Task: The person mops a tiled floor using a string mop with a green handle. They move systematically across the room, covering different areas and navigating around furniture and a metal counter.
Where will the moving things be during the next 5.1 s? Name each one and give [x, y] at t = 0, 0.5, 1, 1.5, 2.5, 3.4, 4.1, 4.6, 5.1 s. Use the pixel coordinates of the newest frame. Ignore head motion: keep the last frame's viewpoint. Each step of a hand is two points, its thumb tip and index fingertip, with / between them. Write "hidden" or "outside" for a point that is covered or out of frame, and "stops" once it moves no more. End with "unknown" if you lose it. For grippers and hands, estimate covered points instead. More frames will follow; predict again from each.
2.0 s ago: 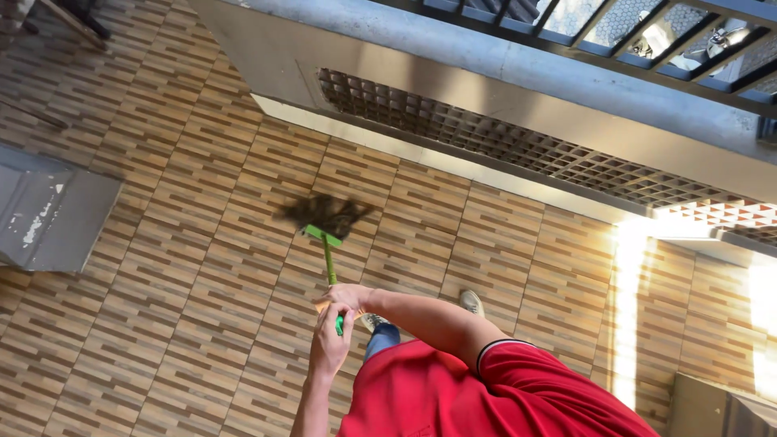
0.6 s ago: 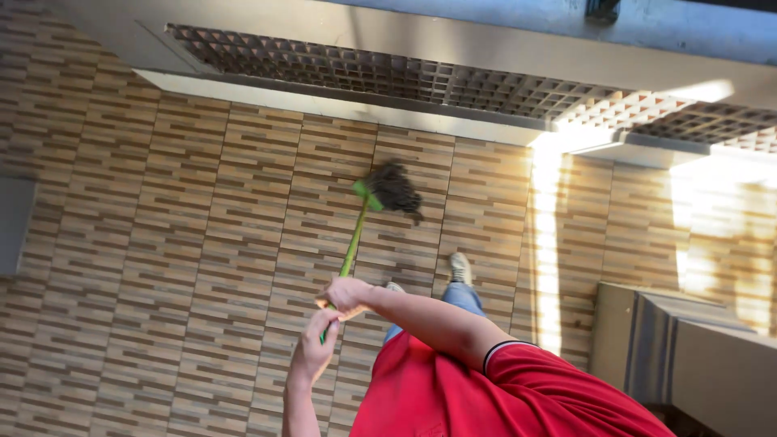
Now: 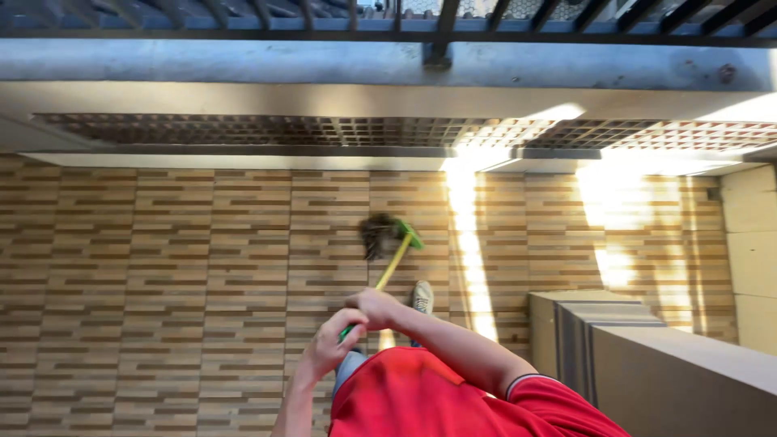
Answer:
string mop with green handle: [406, 242] [590, 242] [412, 261] [247, 311] [511, 307] [233, 371] [486, 404] [300, 389] [194, 432]
left hand: [362, 325]/[368, 321] [530, 283]/[525, 274] [348, 320]/[348, 301] [252, 412]/[250, 413] [456, 360]/[457, 361] outside outside outside outside
right hand: [355, 324]/[358, 312] [502, 268]/[505, 264] [348, 306]/[341, 284] [262, 391]/[251, 388] [444, 345]/[442, 335] outside [429, 420]/[426, 408] outside outside

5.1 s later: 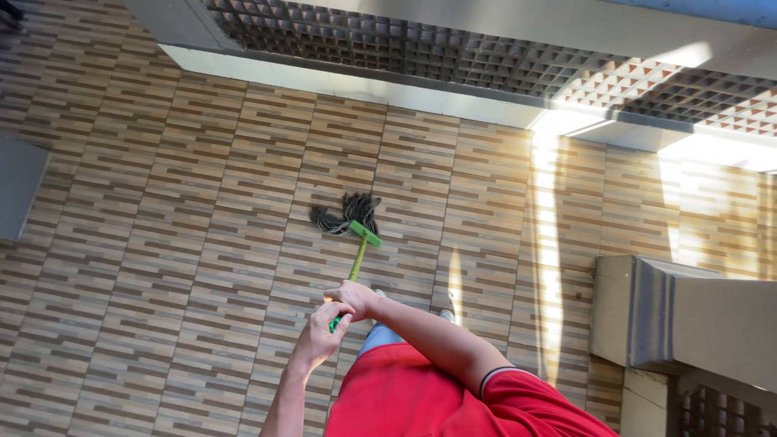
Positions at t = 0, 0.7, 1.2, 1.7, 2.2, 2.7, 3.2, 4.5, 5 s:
string mop with green handle: [363, 240] [602, 317] [443, 277] [324, 289] [514, 319] [569, 355] [335, 345] outside outside
left hand: [350, 316]/[355, 313] [558, 340]/[559, 339] [385, 339]/[390, 340] [319, 363]/[322, 364] [492, 383]/[498, 380] [493, 397]/[501, 395] outside outside outside
right hand: [337, 316]/[336, 305] [531, 331]/[533, 324] [375, 331]/[373, 319] [311, 355]/[309, 345] [462, 362]/[459, 346] [482, 377]/[480, 365] [287, 416]/[284, 406] outside/[485, 435] outside

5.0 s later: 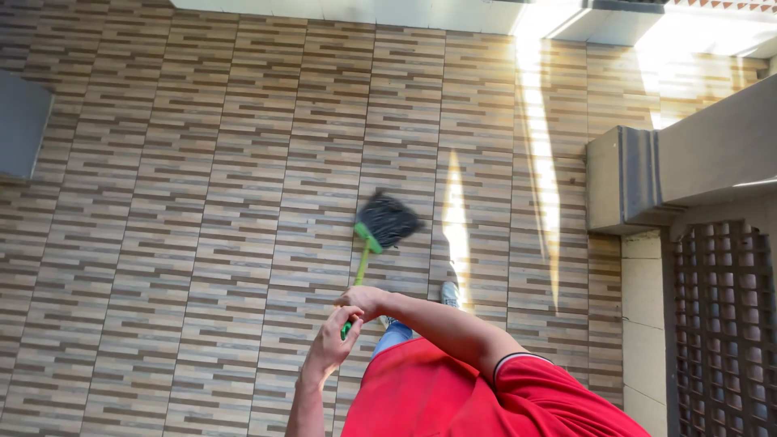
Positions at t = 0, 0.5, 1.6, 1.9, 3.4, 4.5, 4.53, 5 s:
string mop with green handle: [367, 244] [459, 240] [508, 292] [373, 339] [506, 393] outside outside outside
left hand: [360, 321]/[363, 313] [434, 320]/[437, 315] [454, 379]/[463, 379] [371, 434]/[378, 429] outside outside outside outside
right hand: [348, 319]/[345, 311] [406, 313]/[410, 305] [428, 356]/[432, 348] [355, 414]/[348, 402] [431, 435]/[423, 420] outside/[572, 430] [594, 435]/[582, 425] outside

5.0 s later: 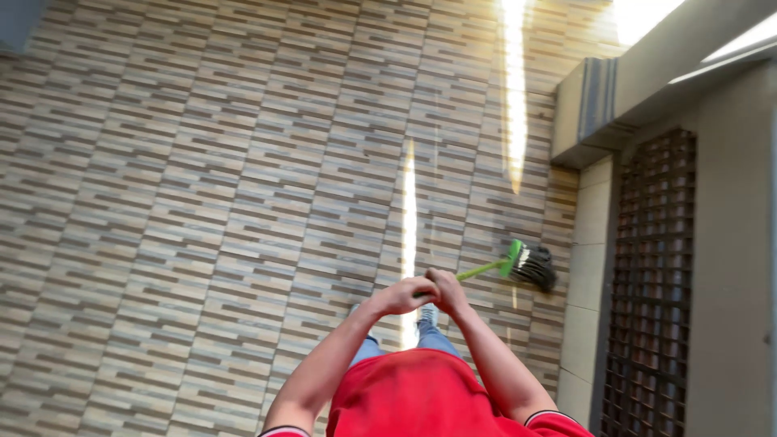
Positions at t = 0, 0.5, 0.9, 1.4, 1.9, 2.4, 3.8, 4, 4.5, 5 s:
string mop with green handle: [505, 262] [295, 258] [396, 267] [583, 355] [411, 324] [309, 354] [346, 433] outside outside outside
left hand: [436, 300]/[438, 299] [300, 353]/[302, 351] [375, 356]/[381, 354] [527, 384]/[529, 380] [346, 407]/[351, 402] outside outside outside outside outside
right hand: [423, 290]/[428, 282] [290, 336]/[292, 332] [361, 339]/[362, 330] [507, 367]/[508, 360] [335, 380]/[336, 369] [301, 417]/[296, 408] outside outside outside outside

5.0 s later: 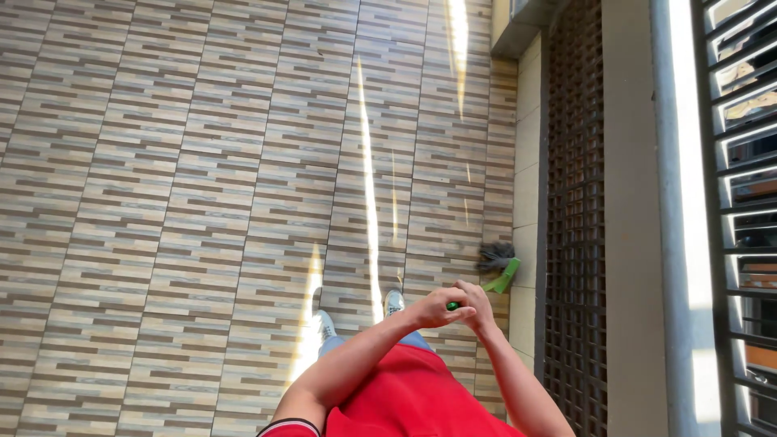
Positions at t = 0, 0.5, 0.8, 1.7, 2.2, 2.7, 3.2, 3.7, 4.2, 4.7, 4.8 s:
string mop with green handle: [501, 277] [334, 275] [225, 299] [494, 368] [389, 350] [186, 386] [381, 388] outside outside outside outside
left hand: [471, 310]/[464, 310] [280, 345]/[279, 348] [229, 383]/[229, 386] [462, 391]/[466, 387] [296, 419]/[303, 417] outside outside outside outside outside outside
right hand: [449, 300]/[451, 292] [273, 333]/[271, 323] [226, 370]/[225, 363] [448, 374]/[444, 367] [302, 397]/[308, 387] outside outside outside outside outside outside

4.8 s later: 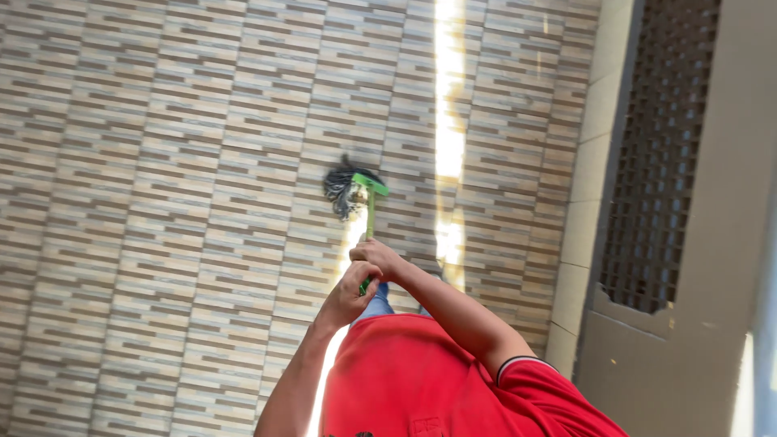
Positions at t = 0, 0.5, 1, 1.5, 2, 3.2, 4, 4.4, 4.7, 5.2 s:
string mop with green handle: [370, 192] [555, 260] [439, 260] [265, 298] [440, 313] [228, 392] outside outside outside outside
left hand: [378, 282]/[382, 278] [515, 310]/[520, 304] [387, 333]/[391, 331] [277, 392]/[278, 381] [427, 394]/[430, 385] outside outside outside outside outside
right hand: [355, 272]/[360, 268] [494, 295]/[496, 288] [379, 312]/[378, 299] [266, 367]/[272, 363] [406, 378]/[412, 344] outside outside outside outside outside

